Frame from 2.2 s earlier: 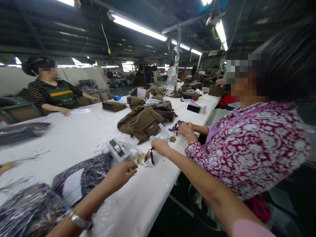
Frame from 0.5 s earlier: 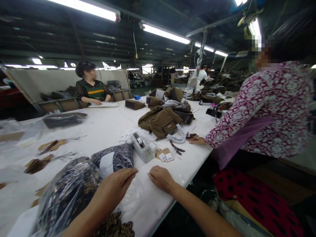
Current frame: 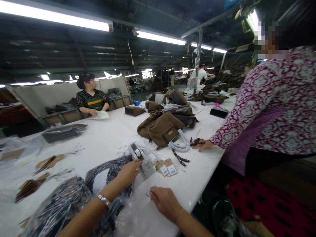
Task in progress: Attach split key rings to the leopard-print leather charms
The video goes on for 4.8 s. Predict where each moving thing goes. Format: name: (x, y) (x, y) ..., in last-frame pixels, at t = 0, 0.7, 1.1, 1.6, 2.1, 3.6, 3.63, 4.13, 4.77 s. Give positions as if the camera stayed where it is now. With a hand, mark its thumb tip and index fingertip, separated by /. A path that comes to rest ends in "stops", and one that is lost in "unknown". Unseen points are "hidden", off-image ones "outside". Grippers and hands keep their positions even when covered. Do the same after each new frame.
metal split key ring: (149, 194) (150, 192) (150, 193) outside outside outside outside outside outside
left hand: (139, 170)/(144, 164) (121, 188)/(126, 180) (110, 204)/(116, 199) outside outside outside outside outside outside
right hand: (151, 195)/(150, 196) (154, 192)/(153, 196) (153, 189)/(152, 192) outside outside outside outside outside outside

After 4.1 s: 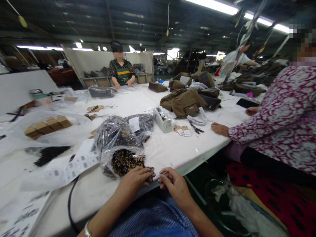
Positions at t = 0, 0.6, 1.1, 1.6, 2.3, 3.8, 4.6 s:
metal split key ring: (159, 178) (150, 174) (161, 179) (160, 188) (155, 185) (156, 181) (163, 169)
leopard-print leather charm: hidden hidden hidden hidden (153, 174) (152, 189) hidden
left hand: (148, 183)/(155, 177) (148, 172)/(152, 170) (151, 196)/(154, 199) unknown
right hand: (161, 175)/(160, 175) (152, 172)/(150, 173) (162, 176)/(160, 178) (161, 189)/(159, 191) (157, 182)/(155, 182) (157, 176)/(154, 177) (166, 167)/(163, 157)

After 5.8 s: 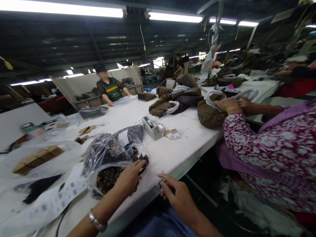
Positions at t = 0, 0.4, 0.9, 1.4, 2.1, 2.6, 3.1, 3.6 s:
metal split key ring: (160, 186) (159, 188) (151, 175) (158, 168) (153, 177) (150, 191) (153, 197) (162, 147)
dark braided leather strap: (142, 162) (143, 161) (150, 168) (146, 170) (147, 186) (147, 199) (152, 205) (159, 161)
left hand: (140, 174)/(145, 163) (146, 165)/(146, 161) (148, 161)/(152, 159) (138, 176)/(140, 171) (137, 182)/(141, 181) (148, 193)/(149, 195) (150, 198)/(152, 195) (140, 181)/(140, 174)
right hand: (161, 183)/(157, 176) (160, 185)/(157, 177) (150, 170)/(149, 163) (155, 166)/(156, 165) (153, 174)/(155, 174) (147, 185)/(150, 190) (153, 196)/(149, 185) (163, 148)/(163, 144)

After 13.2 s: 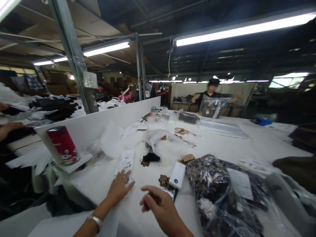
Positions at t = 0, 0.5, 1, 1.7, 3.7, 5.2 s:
clear plastic bag of brown tags: (163, 143) (163, 143) (163, 143) (159, 136) (163, 137) (153, 152)
left hand: (131, 179)/(128, 170) (141, 167)/(141, 164) (146, 167)/(146, 162) (150, 148)/(142, 144) (159, 168)/(163, 162) outside

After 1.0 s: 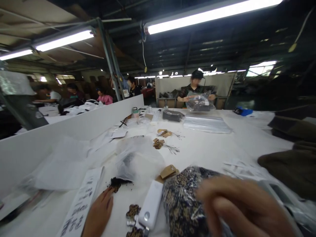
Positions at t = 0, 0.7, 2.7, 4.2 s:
clear plastic bag of brown tags: (138, 160) (128, 152) (133, 152) (98, 196)
left hand: (112, 199)/(114, 189) (111, 175)/(103, 167) (129, 196)/(135, 187) outside
right hand: (197, 176)/(190, 165) (150, 164)/(141, 160) (145, 165)/(146, 166) outside

